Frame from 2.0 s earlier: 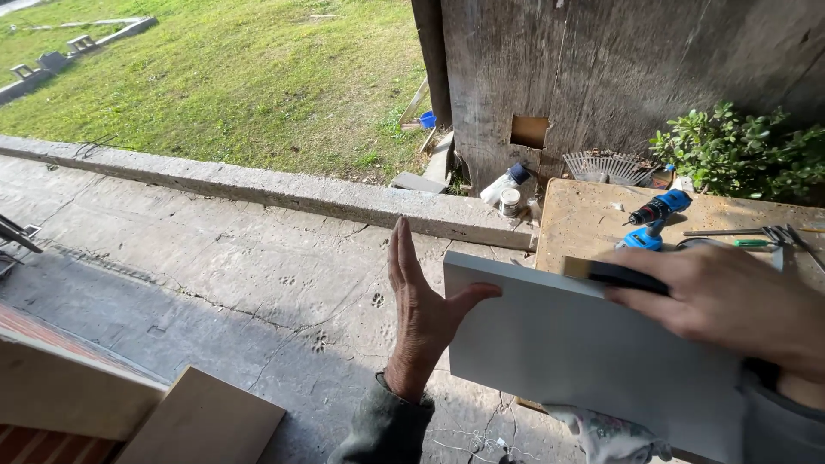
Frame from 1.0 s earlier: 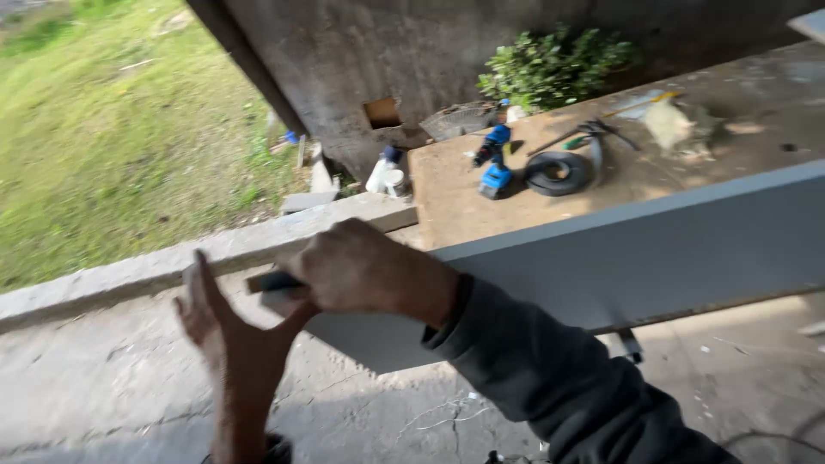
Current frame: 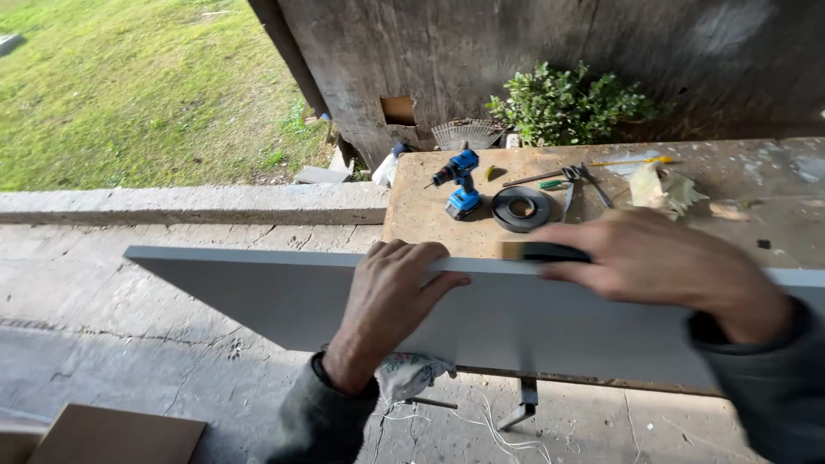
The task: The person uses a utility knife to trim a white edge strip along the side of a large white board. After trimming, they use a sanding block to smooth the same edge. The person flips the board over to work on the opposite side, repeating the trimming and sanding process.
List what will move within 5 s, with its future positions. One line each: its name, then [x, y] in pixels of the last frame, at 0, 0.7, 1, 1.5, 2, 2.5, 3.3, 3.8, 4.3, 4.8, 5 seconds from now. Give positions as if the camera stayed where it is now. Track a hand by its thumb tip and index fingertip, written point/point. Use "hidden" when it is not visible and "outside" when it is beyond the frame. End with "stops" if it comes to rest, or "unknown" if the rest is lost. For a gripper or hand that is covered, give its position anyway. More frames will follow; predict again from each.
wooden sanding block with black sandpaper: [547, 251] [603, 266] [487, 265] [196, 267] [152, 264] [361, 270] [272, 271] [72, 252] [420, 273] [112, 255] [80, 246]
left hand: [462, 280]/[440, 261] [425, 282]/[407, 258] [367, 269]/[355, 236] [121, 279]/[158, 241] [11, 257]/[109, 232] [26, 285]/[101, 240] [0, 299]/[91, 242] [8, 288]/[98, 236] [6, 276]/[89, 235] outside/[87, 235] [6, 274]/[93, 235]
right hand: [563, 285]/[544, 251] [622, 278]/[585, 256] [508, 267]/[459, 266] [231, 278]/[177, 261] [187, 283]/[131, 266] [375, 277]/[326, 266] [305, 276]/[241, 266] [117, 268]/[52, 251] [405, 277]/[361, 267] [151, 273]/[98, 251] [115, 267]/[64, 237]

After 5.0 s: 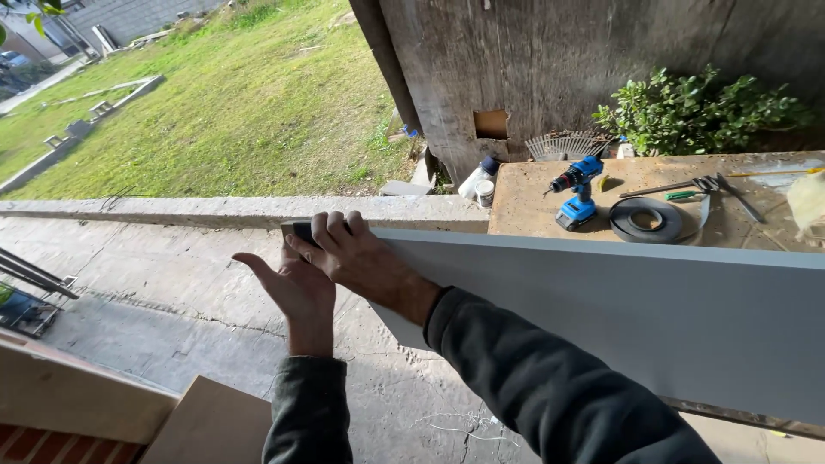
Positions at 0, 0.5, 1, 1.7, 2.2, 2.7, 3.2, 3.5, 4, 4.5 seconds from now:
wooden sanding block with black sandpaper: [305, 235] outside [542, 263] [566, 279] [578, 271] [782, 276] outside [761, 268] outside outside
left hand: [238, 257]/[292, 229] [348, 253]/[326, 209] [441, 237]/[434, 243] [381, 227]/[388, 233] [373, 230]/[383, 238] [507, 265]/[488, 244] [523, 266]/[501, 244] [564, 246]/[546, 237] [552, 258]/[529, 244] [716, 307]/[667, 257]
right hand: [326, 255]/[296, 226] outside/[821, 261] [562, 278]/[532, 261] [566, 296]/[545, 272] [590, 288]/[566, 269] [794, 298]/[781, 263] outside [792, 287]/[741, 254] outside outside

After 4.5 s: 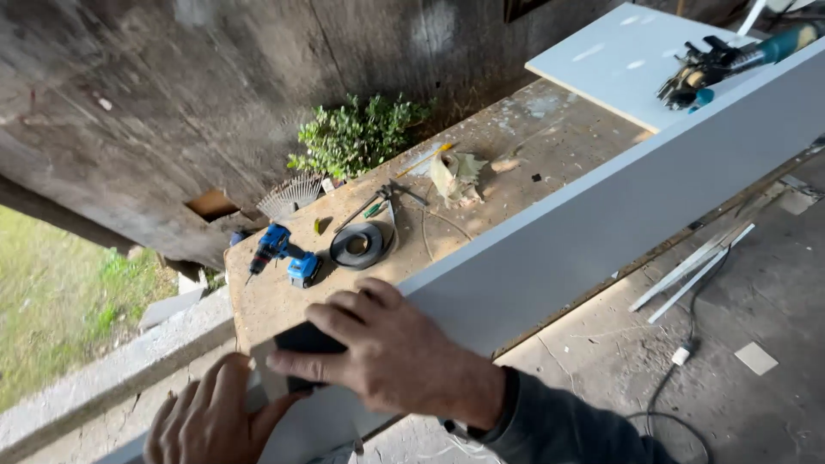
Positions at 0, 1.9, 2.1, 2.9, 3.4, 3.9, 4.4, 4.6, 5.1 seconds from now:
wooden sanding block with black sandpaper: [300, 353] [576, 193] [730, 93] [717, 133] [526, 244] [781, 69] [676, 178] outside [752, 96]
right hand: [345, 345]/[288, 347] [572, 218]/[567, 187] [687, 139]/[705, 87] [698, 154]/[701, 134] [562, 261]/[525, 242] [753, 110]/[771, 68] [665, 179]/[670, 178] [793, 104]/[821, 66] [749, 120]/[749, 94]

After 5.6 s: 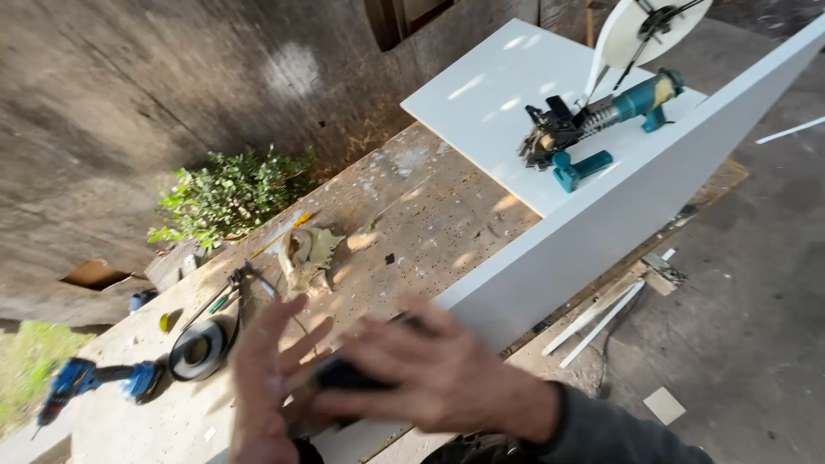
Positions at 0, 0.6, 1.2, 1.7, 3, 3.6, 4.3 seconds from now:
wooden sanding block with black sandpaper: [338, 382] [655, 125] [745, 77] [563, 247] [638, 208] [766, 79] [748, 104]
left hand: [306, 397]/[291, 315] [344, 395]/[330, 354] [366, 337]/[355, 300] [430, 293]/[423, 277] [504, 243]/[482, 247] [488, 216]/[472, 228] [523, 223]/[484, 212]
right hand: [377, 377]/[341, 380] [622, 167]/[630, 128] [716, 129]/[716, 97] [564, 239]/[559, 252] [658, 204]/[636, 206] [764, 109]/[752, 92] [756, 131]/[745, 110]

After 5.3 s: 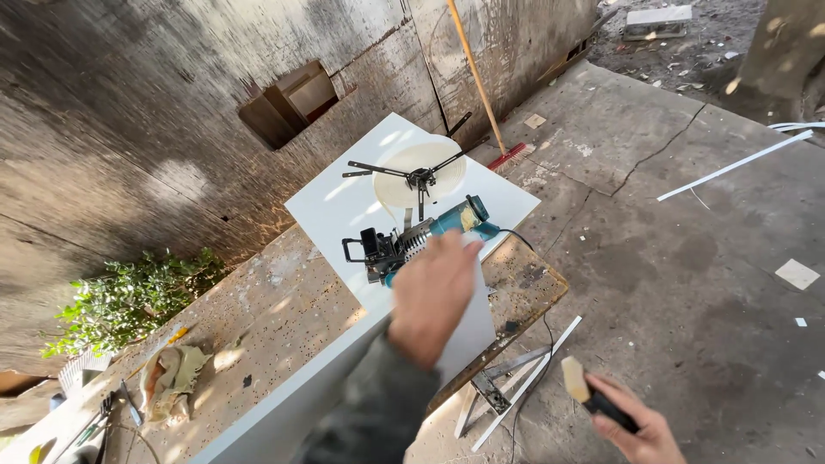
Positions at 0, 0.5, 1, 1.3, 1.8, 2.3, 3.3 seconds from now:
wooden sanding block with black sandpaper: [598, 397] [617, 379] [471, 300] [340, 361] outside outside outside
left hand: [476, 245]/[451, 259] [496, 229]/[452, 200] [347, 353]/[328, 369] outside outside outside outside
right hand: [599, 417]/[596, 378] [617, 404]/[615, 364] [485, 330]/[473, 303] [369, 375]/[323, 373] outside outside outside

